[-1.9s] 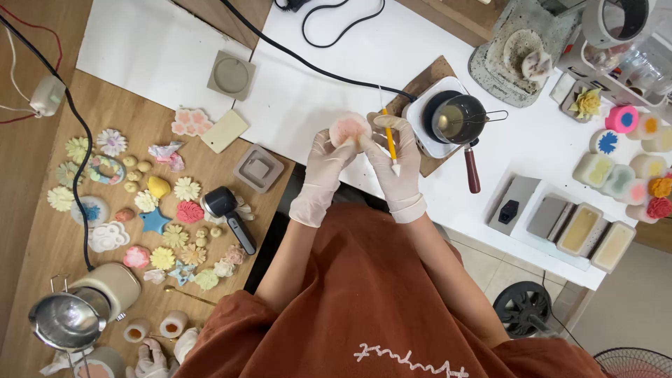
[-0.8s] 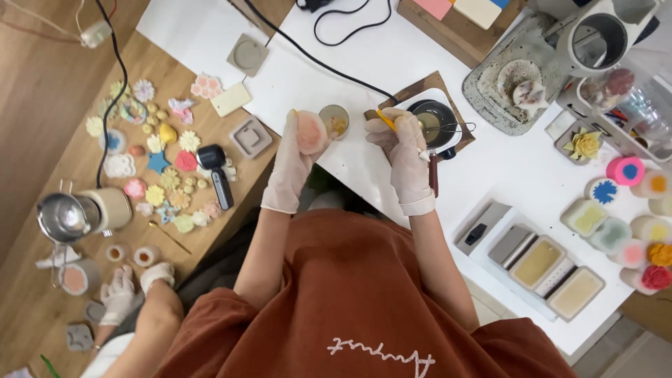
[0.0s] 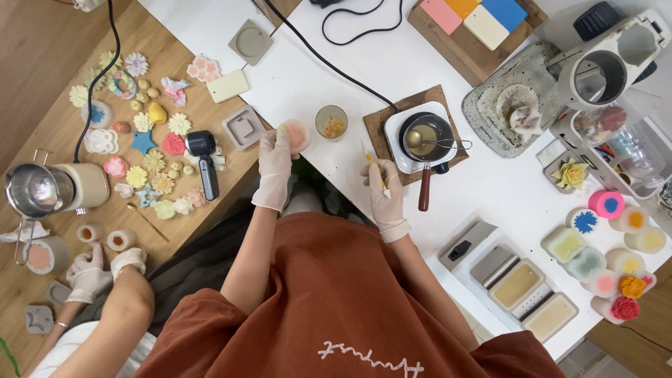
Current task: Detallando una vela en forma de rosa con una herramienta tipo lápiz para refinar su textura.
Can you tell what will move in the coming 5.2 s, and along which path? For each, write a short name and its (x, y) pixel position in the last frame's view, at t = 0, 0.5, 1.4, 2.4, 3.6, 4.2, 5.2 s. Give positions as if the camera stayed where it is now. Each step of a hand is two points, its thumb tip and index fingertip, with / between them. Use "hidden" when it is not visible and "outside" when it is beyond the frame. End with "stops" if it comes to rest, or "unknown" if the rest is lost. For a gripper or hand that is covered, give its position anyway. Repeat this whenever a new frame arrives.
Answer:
pink rose-shaped silicone mold: (295, 135) (301, 114) hidden (280, 92) stops
yellow pencil-like sculpting tool: (374, 169) (358, 112) (338, 128) (325, 134) (291, 145) (299, 134) (292, 142)
small cup with wax scraps: (331, 122) (331, 122) (318, 77) (321, 69) stops
left hand: (282, 127)/(286, 132) (285, 95)/(283, 92) (313, 74)/(310, 33) (256, 95)/(249, 82) (287, 174)/(262, 143) (284, 163)/(258, 127) (288, 164)/(274, 124)
right hand: (373, 167)/(367, 167) (355, 110)/(356, 108) (335, 131)/(335, 128) (325, 137)/(323, 135) (292, 148)/(292, 144) (301, 139)/(301, 134) (295, 148)/(297, 152)

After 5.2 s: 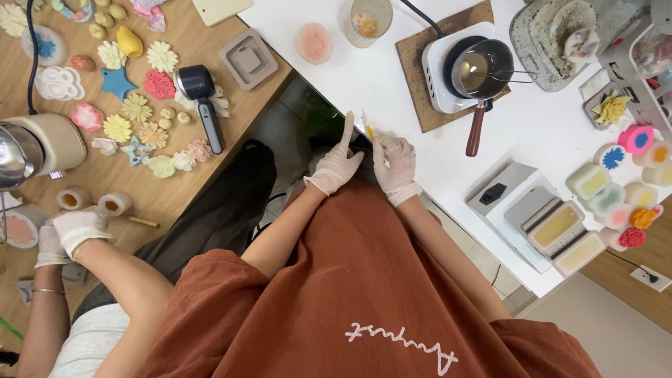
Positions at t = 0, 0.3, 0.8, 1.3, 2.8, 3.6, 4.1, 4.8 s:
pink rose-shaped silicone mold: (314, 43) (314, 43) (314, 43) (314, 43) (339, 97) (395, 99) (436, 94) (399, 85)
yellow pencil-like sculpting tool: (372, 135) (366, 135) (371, 124) (426, 105) (443, 150) (544, 155) (597, 157) (517, 97)
left hand: (362, 157)/(347, 111) (363, 153)/(347, 108) (365, 137)/(351, 101) (406, 109)/(400, 69) (359, 124)/(338, 72) (505, 194)/(473, 140) (534, 134)/(520, 135) (424, 46)/(442, 65)
right hand: (376, 143)/(377, 147) (367, 143)/(368, 144) (378, 128)/(377, 129) (437, 108)/(429, 105) (437, 158)/(439, 145) (503, 165)/(513, 152) (563, 156)/(572, 153) (489, 87)/(498, 94)

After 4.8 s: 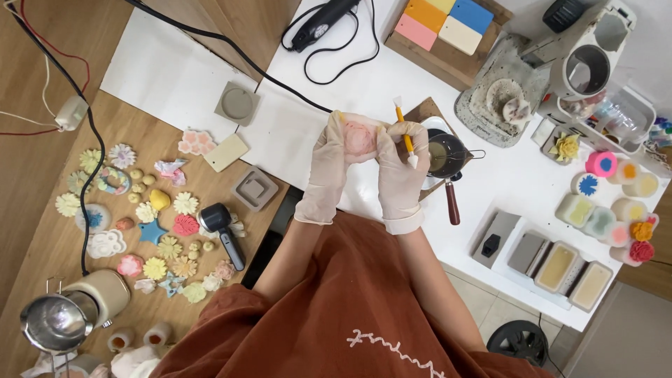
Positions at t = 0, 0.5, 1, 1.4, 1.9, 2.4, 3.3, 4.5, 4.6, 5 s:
pink rose-shaped silicone mold: (359, 139) (349, 141) (342, 162) (337, 162) (337, 168) (330, 149) (328, 148) (323, 153) (323, 152) (327, 150)
yellow pencil-like sculpting tool: (405, 132) (384, 128) (363, 131) (363, 128) (366, 133) (380, 129) (361, 157) stops
left hand: (330, 117)/(355, 124) (318, 107)/(354, 116) (314, 122)/(349, 132) (316, 123)/(349, 141) (324, 121)/(351, 143) (326, 125)/(337, 134) (327, 129)/(330, 132) (317, 131)/(314, 139) (320, 129)/(318, 137) (329, 132)/(329, 138)
right hand: (381, 132)/(390, 135) (365, 135)/(375, 134) (350, 147)/(358, 145) (346, 146)/(358, 146) (353, 153)/(363, 151) (372, 141)/(370, 145) (354, 157)/(352, 150) (362, 157)/(357, 155) stops

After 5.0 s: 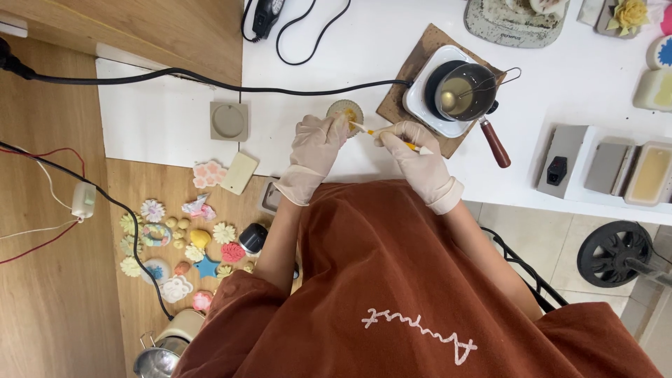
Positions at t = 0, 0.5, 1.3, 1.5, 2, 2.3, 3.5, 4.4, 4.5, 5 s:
left hand: (342, 122)/(343, 126) (344, 125)/(344, 126) (329, 117)/(334, 116) (326, 121)/(331, 116) (328, 116)/(334, 114) (327, 115)/(332, 114) (326, 109)/(330, 112) (340, 117)/(341, 121) (339, 117)/(339, 121) (321, 107)/(331, 116)

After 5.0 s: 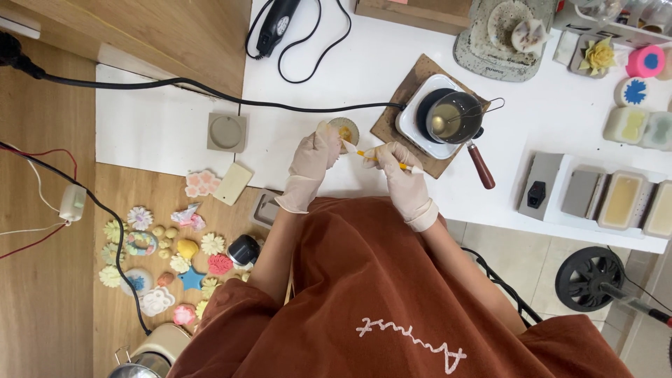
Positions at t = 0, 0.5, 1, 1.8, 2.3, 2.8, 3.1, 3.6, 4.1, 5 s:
yellow pencil-like sculpting tool: (382, 160) (381, 158) (383, 156) (384, 158) (386, 150) (387, 139) (386, 138) (385, 141) (381, 143) (387, 139)
left hand: (317, 129)/(326, 138) (325, 131)/(333, 141) (320, 133)/(330, 144) (321, 131)/(331, 142) (317, 127)/(324, 134) (332, 127)/(338, 143) (329, 124)/(339, 142) (330, 122)/(336, 144) (324, 124)/(326, 131) (323, 129)/(330, 136)
right hand: (381, 153)/(373, 160) (384, 149)/(374, 157) (381, 150)/(372, 155) (385, 151)/(376, 158) (379, 153)/(375, 144) (379, 141)/(377, 137) (378, 140)/(376, 136) (377, 142)/(377, 137) (378, 137)/(378, 141) (386, 127)/(385, 138)

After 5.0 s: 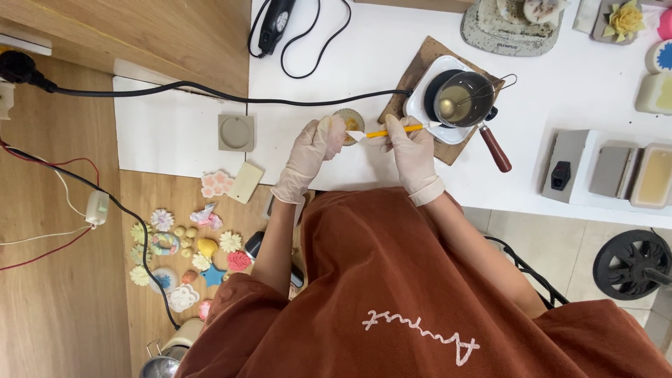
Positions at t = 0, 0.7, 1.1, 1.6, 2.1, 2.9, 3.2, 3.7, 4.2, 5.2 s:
pink rose-shaped silicone mold: (334, 135) (334, 140) (339, 142) (343, 146) (343, 143) (342, 138) (340, 134) (339, 124) (341, 124) (341, 131)
left hand: (327, 124)/(335, 130) (323, 128)/(335, 131) (322, 123)/(341, 140) (334, 133)/(348, 133) (326, 128)/(344, 133) (332, 127)/(343, 131) (329, 122)/(346, 128) (329, 116)/(337, 117) (327, 118)/(335, 119) (344, 113)/(349, 135)

